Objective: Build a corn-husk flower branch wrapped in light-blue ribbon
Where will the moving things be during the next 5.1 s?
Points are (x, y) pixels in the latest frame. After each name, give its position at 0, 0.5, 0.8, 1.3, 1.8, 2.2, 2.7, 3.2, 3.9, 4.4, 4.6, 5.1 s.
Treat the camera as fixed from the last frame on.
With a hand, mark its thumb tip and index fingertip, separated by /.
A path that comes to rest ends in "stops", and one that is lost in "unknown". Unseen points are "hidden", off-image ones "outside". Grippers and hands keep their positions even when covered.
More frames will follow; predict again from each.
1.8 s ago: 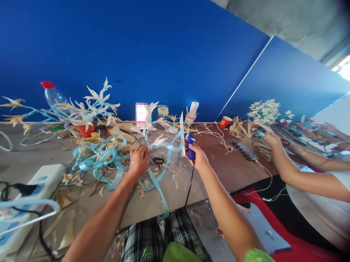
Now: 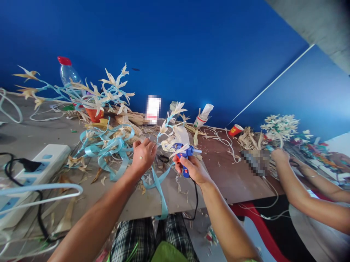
corn-husk flower branch: (167, 126) (168, 126) (168, 126) (168, 126) (168, 126) (169, 125) (166, 123) (164, 121) (168, 123) (178, 129) (180, 131) (184, 134)
blue hot glue gun: (185, 155) (183, 152) (182, 152) (183, 153) (184, 152) (184, 151) (187, 154) (193, 146) (181, 151) hidden hidden hidden
left hand: (155, 145)/(155, 149) (156, 145)/(155, 149) (156, 145)/(155, 148) (156, 145)/(155, 149) (155, 145)/(155, 149) (156, 145)/(154, 149) (155, 144)/(154, 148) (155, 144)/(154, 149) (159, 146)/(157, 152) (165, 151)/(162, 156) (166, 152)/(164, 157) (166, 154)/(165, 157)
right hand: (181, 158)/(174, 161) (179, 155)/(173, 161) (178, 155)/(174, 161) (177, 155)/(175, 163) (179, 154)/(176, 162) (179, 153)/(176, 161) (183, 158)/(179, 163) (188, 151)/(192, 151) (183, 147)/(182, 144) (169, 148)/(168, 143) (170, 149)/(168, 146) (169, 148)/(168, 149)

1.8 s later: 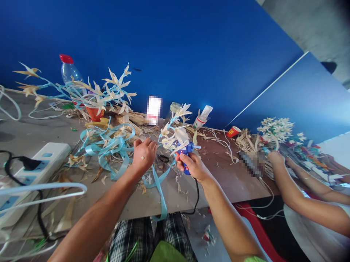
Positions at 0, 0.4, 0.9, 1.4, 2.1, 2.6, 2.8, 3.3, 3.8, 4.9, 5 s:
corn-husk flower branch: (170, 126) (170, 126) (167, 123) (165, 121) (169, 123) (179, 130) (181, 132) (185, 135) (186, 134) (179, 132) (179, 132)
blue hot glue gun: (186, 152) (186, 151) (189, 154) (194, 147) (181, 151) hidden hidden hidden (190, 156) stops
left hand: (156, 145)/(155, 149) (157, 145)/(155, 149) (156, 144)/(155, 148) (156, 144)/(155, 149) (160, 146)/(158, 152) (166, 150)/(163, 155) (167, 152)/(164, 157) (167, 154)/(166, 157) (168, 154)/(166, 159) stops
right hand: (180, 154)/(177, 162) (180, 153)/(177, 161) (184, 158)/(180, 163) (188, 151)/(192, 152) (183, 147)/(182, 145) (171, 148)/(169, 144) (171, 149)/(169, 146) stops

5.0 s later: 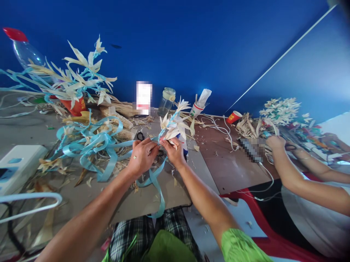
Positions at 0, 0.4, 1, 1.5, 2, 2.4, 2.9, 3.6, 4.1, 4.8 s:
corn-husk flower branch: (171, 122) (168, 122) (167, 121) (169, 122) (175, 125) (180, 125) (180, 125) (178, 124) (173, 125) (152, 112)
left hand: (158, 146)/(155, 154) (159, 146)/(155, 154) (156, 145)/(154, 152) (158, 146)/(155, 153) (159, 147)/(157, 153) (159, 146)/(160, 146) (153, 145)/(157, 143) (158, 148)/(159, 149) (162, 150)/(162, 140) (151, 139)/(148, 132)
right hand: (161, 140)/(160, 141) (161, 141)/(160, 143) (162, 142)/(160, 147) (160, 144)/(158, 142) (160, 144)/(159, 143) (164, 140)/(163, 139) (164, 140)/(163, 140) (163, 139)/(162, 140) (165, 139)/(164, 140) (150, 147)/(149, 145)

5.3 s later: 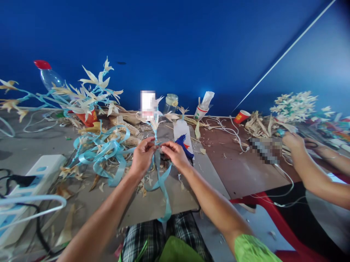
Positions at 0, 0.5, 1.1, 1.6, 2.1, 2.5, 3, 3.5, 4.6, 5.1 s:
corn-husk flower branch: (156, 122) (176, 127) (171, 125) (171, 118) (173, 120) (175, 122) (179, 126) (167, 121) (169, 123) (175, 124)
left hand: (158, 146)/(156, 139) (158, 150)/(164, 145) (165, 150)/(164, 144) (161, 149)/(156, 143) (161, 151)/(158, 144) (161, 151)/(158, 144) (161, 151)/(159, 145) (159, 149)/(156, 144) (160, 150)/(158, 145) (161, 152)/(160, 145)
right hand: (161, 148)/(161, 148) (169, 140)/(169, 140) (168, 143)/(167, 141) (165, 144)/(165, 138) unknown

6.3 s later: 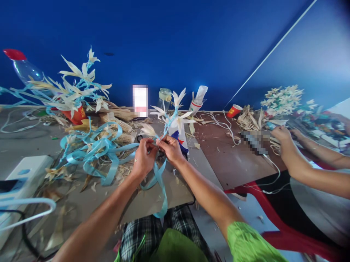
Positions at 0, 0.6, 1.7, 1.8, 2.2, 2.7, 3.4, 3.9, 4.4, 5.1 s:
corn-husk flower branch: (168, 120) (165, 119) (150, 118) (155, 119) (156, 123) (150, 123) (146, 117) (146, 117) (144, 118) (152, 117)
light-blue ribbon strand: (159, 175) (158, 176) (160, 175) (161, 174) (162, 172) (163, 172) (166, 168) (166, 168) (165, 169) (167, 171)
left hand: (157, 148)/(153, 142) (156, 148)/(152, 142) (154, 143)/(150, 135) (155, 144)/(153, 137) (153, 143)/(153, 141) (154, 144)/(151, 143) (155, 144)/(151, 143) (155, 144)/(150, 142) (154, 144)/(150, 144) (153, 145)/(151, 145)
right hand: (157, 141)/(159, 144) (159, 140)/(157, 137) (153, 148)/(156, 149) (154, 149)/(158, 151) (156, 151)/(158, 152) (156, 151)/(158, 153) (159, 147)/(161, 149) (159, 148)/(161, 151) (161, 149)/(161, 152) (155, 148)/(157, 151)

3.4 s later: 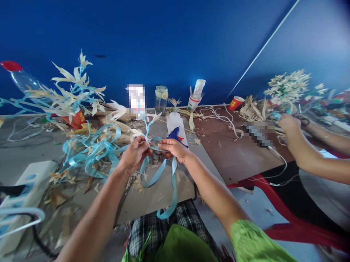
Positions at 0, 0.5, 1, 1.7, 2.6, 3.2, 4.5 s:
corn-husk flower branch: (141, 116) (142, 117) (140, 118) (148, 116) (144, 118) (147, 122) (131, 125)
left hand: (153, 143)/(148, 142) (152, 143)/(148, 142) (152, 143)/(148, 143) (151, 144)/(149, 144) (155, 143)/(155, 143) (151, 140)/(157, 142) (154, 141)/(151, 146)
right hand: (157, 146)/(160, 147) (157, 147)/(159, 149) (159, 147)/(159, 151) (153, 148)/(156, 150) (157, 147)/(154, 150) (157, 147)/(157, 149) (153, 149)/(150, 152)

